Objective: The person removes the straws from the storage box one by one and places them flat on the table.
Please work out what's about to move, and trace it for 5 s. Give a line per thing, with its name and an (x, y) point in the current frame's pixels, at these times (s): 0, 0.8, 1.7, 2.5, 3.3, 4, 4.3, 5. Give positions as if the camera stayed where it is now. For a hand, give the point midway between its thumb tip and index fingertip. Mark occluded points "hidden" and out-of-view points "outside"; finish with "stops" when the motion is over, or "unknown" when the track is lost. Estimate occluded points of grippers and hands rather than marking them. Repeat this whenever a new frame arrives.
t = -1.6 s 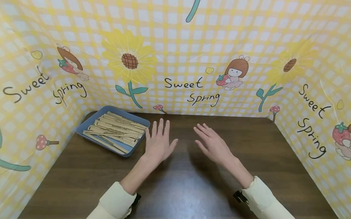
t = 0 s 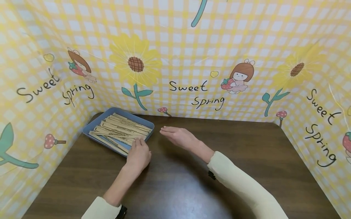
blue plastic tray of straws: (119, 132) (119, 132) (119, 131) (126, 132) (145, 135) (159, 137) (167, 140) (180, 142)
left hand: (141, 145) (131, 145) (132, 147) (137, 151) (150, 158) (156, 163) (160, 165) (167, 167)
right hand: (158, 134) (147, 134) (143, 134) (148, 136) (165, 144) (174, 152) (179, 156) (189, 165)

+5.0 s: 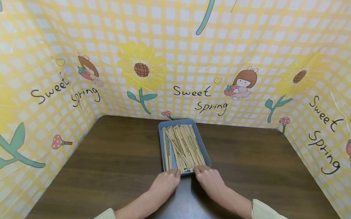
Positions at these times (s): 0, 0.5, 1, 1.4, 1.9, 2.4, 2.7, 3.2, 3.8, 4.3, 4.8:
blue plastic tray of straws: (184, 147) (190, 150) (194, 151) stops
left hand: (171, 171) (174, 174) (176, 176) stops
right hand: (193, 169) (197, 174) (200, 179) (201, 179) (202, 180) (193, 168) (195, 159) (195, 152) (195, 149) (195, 148) (191, 150)

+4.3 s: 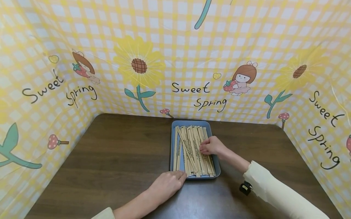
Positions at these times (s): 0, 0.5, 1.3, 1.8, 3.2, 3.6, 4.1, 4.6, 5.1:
paper-wrapped straw: hidden hidden hidden (195, 151) (202, 147) (210, 146) (221, 151) (230, 157) (239, 160)
right hand: (194, 145) (190, 147) (187, 148) (188, 148) (196, 142) (203, 142) (214, 147) (224, 153) (232, 157)

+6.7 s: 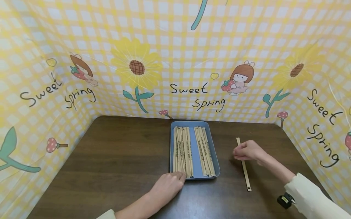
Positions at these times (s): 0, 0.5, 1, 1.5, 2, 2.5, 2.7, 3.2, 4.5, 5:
paper-wrapped straw: hidden hidden hidden hidden (199, 151) (197, 151) (196, 151) (197, 151) (212, 147) (224, 151)
right hand: (227, 152) (208, 147) (201, 147) (197, 148) (193, 150) (191, 150) (191, 150) (190, 151) (206, 145) (218, 150)

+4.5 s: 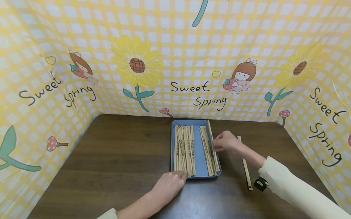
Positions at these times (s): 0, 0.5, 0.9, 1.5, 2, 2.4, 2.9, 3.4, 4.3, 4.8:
paper-wrapped straw: (213, 146) (225, 150) (234, 154) (245, 158) (246, 160) (246, 160) (243, 159) (243, 159) (241, 155) (241, 155)
right hand: (207, 144) (219, 149) (228, 152) (239, 156) (240, 157) (239, 158) (237, 159) (237, 157) (221, 145) (210, 143)

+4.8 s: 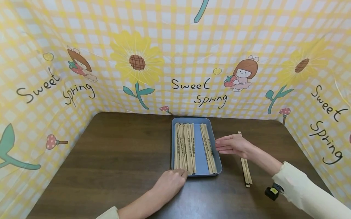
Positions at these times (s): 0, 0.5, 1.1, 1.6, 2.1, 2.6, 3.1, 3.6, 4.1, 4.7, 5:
paper-wrapped straw: hidden hidden (194, 148) (194, 148) (194, 148) (193, 148) (194, 149) (195, 148) (198, 146) (209, 142) (218, 142)
right hand: (211, 141) (201, 144) (194, 146) (190, 146) (188, 147) (188, 148) (189, 147) (190, 149) (194, 147) (203, 142) (211, 142)

